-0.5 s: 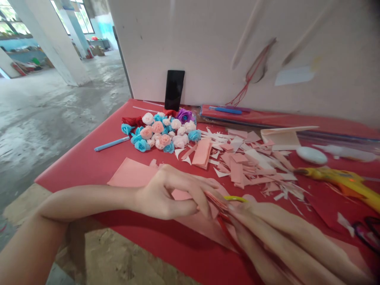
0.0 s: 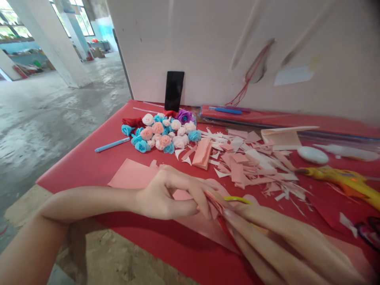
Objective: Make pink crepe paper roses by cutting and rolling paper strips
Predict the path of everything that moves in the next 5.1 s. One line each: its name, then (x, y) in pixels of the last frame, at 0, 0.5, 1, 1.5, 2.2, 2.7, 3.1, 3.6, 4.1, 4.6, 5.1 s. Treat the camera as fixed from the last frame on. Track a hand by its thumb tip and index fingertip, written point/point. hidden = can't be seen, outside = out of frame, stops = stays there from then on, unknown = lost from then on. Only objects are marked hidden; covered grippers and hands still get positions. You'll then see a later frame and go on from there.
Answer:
small pink crepe paper piece: (215, 204) (216, 202) (214, 206) (208, 209) (208, 208) (207, 206) (206, 203) (206, 200) (208, 204) (211, 208) (214, 209)
left hand: (206, 204)/(200, 226) (206, 203)/(199, 225) (204, 202)/(198, 224) (202, 204)/(218, 207) (204, 203)/(206, 219) (203, 200)/(206, 215) (204, 198)/(199, 201) (203, 199)/(199, 201) (202, 200)/(195, 205) (202, 203)/(195, 212) (197, 209)/(194, 223)
right hand: (237, 218)/(209, 215) (239, 225)/(243, 210) (240, 227)/(220, 213) (222, 220)/(202, 213) (225, 203)/(212, 218) (221, 212)/(204, 206) (234, 213)/(213, 212) (230, 218)/(216, 208) (235, 212)/(223, 204) (231, 211)/(225, 205) (228, 203)/(225, 210)

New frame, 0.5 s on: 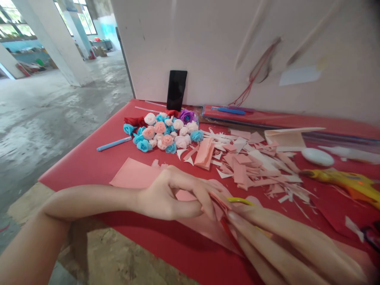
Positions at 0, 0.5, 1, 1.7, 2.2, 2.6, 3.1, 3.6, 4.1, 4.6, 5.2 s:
small pink crepe paper piece: (220, 203) (217, 207) (212, 210) (212, 210) (210, 207) (209, 204) (209, 201) (212, 205) (214, 210) (218, 210) (217, 214)
left hand: (210, 205)/(203, 227) (208, 203)/(201, 225) (205, 205)/(223, 209) (208, 204)/(209, 220) (207, 201)/(210, 217) (208, 199)/(202, 202) (206, 200)/(203, 202) (205, 201)/(199, 206) (205, 204)/(199, 213) (201, 210)/(198, 224) (203, 209)/(202, 221)
right hand: (243, 228)/(249, 212) (244, 229)/(223, 215) (226, 222)/(206, 215) (229, 205)/(215, 219) (224, 214)/(207, 208) (238, 215)/(216, 213) (234, 220)/(220, 209) (239, 213)/(227, 205) (235, 213)/(229, 207) (232, 204)/(229, 211) (225, 208)/(223, 210)

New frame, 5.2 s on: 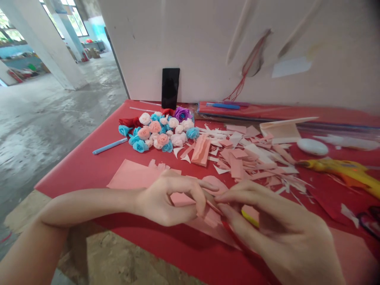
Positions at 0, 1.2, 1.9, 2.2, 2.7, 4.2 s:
scissors with red and yellow handles: (224, 211) (224, 211) (224, 211) (224, 211) (224, 211) (219, 202)
small pink crepe paper piece: (212, 211) (208, 187) (213, 187) (212, 186) (212, 190) (217, 257)
left hand: (198, 206)/(197, 219) (206, 192)/(201, 178) (212, 191)/(205, 204) (210, 188)/(205, 201) (208, 191)/(207, 206) (221, 258)/(197, 252)
right hand: (220, 204)/(217, 207) (216, 188)/(214, 190) (218, 187)/(218, 187) (218, 188)/(218, 188) (213, 194)/(215, 195) (254, 228)/(228, 201)

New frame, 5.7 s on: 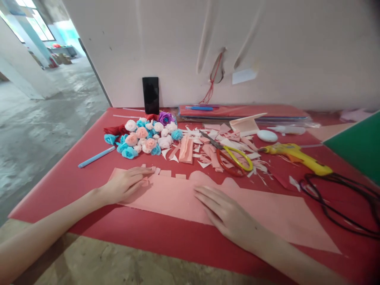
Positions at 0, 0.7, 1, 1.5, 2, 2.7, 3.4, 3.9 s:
small pink crepe paper piece: (152, 173) (148, 175) (174, 175) (175, 177) (182, 178) (186, 172) (182, 181) (181, 183)
left hand: (144, 181)/(153, 175) (143, 180)/(154, 176) (177, 170)/(173, 182) (172, 166)/(172, 184) (179, 175)/(178, 181) (178, 188)/(178, 186) (177, 190)/(177, 195) (177, 189)/(180, 192)
right hand: (211, 205)/(194, 195) (206, 204)/(195, 199) (178, 176)/(176, 177) (180, 178)/(182, 183) (186, 175)/(186, 178) (191, 170)/(191, 174) (189, 182)/(187, 186) (182, 183)/(185, 190)

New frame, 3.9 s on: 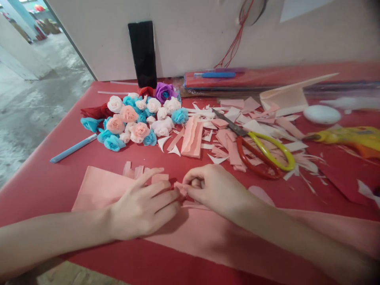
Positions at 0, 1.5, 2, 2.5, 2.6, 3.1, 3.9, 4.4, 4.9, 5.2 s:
folded pink crepe paper strip: (192, 137) (192, 137) (192, 137) (190, 142) (190, 141) (191, 140) (193, 142) (211, 150) (227, 184) (237, 214)
left hand: (174, 201)/(179, 202) (177, 187)/(178, 188) (179, 187)/(179, 188) (176, 183)/(181, 181) (172, 178)/(180, 179) (161, 169)/(177, 172) (188, 136)/(188, 132) (202, 143)/(196, 149) (227, 179)/(211, 185) (213, 189)/(225, 207)
right hand: (182, 186)/(187, 194) (197, 187)/(194, 197) (210, 159)/(201, 168) (198, 140)/(185, 143) (200, 142)/(188, 145) (195, 149)/(194, 149) (198, 157)/(194, 151) (244, 132)/(234, 129) (232, 185)/(233, 186) (264, 200)/(242, 201)

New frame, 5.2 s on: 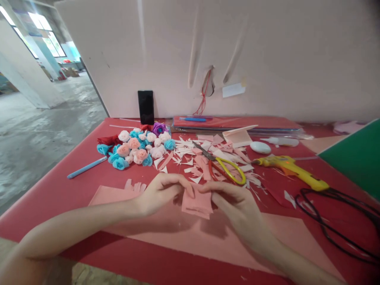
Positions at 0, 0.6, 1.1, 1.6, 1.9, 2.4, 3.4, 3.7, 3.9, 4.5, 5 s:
folded pink crepe paper strip: (197, 200) (200, 202) (197, 193) (196, 203) (198, 185) (202, 186) (197, 188) (199, 185) (199, 182) (200, 189) (198, 200)
left hand: (185, 187)/(190, 196) (178, 191)/(184, 215) (171, 185)/(174, 193) (192, 202)/(184, 202) (194, 189)/(183, 190) (190, 188)/(186, 189) (195, 188)/(192, 176) (197, 192)/(201, 186) (196, 186)/(196, 179) (198, 198)/(204, 187) (197, 206)/(204, 195)
right hand: (211, 193)/(200, 194) (214, 197)/(204, 206) (207, 195)/(202, 190) (202, 197)/(195, 177) (200, 190)/(201, 195) (205, 191)/(209, 200) (210, 196)/(203, 180) (209, 190)/(207, 173) (217, 179)/(217, 169) (205, 180)/(208, 191) (225, 174)/(219, 163)

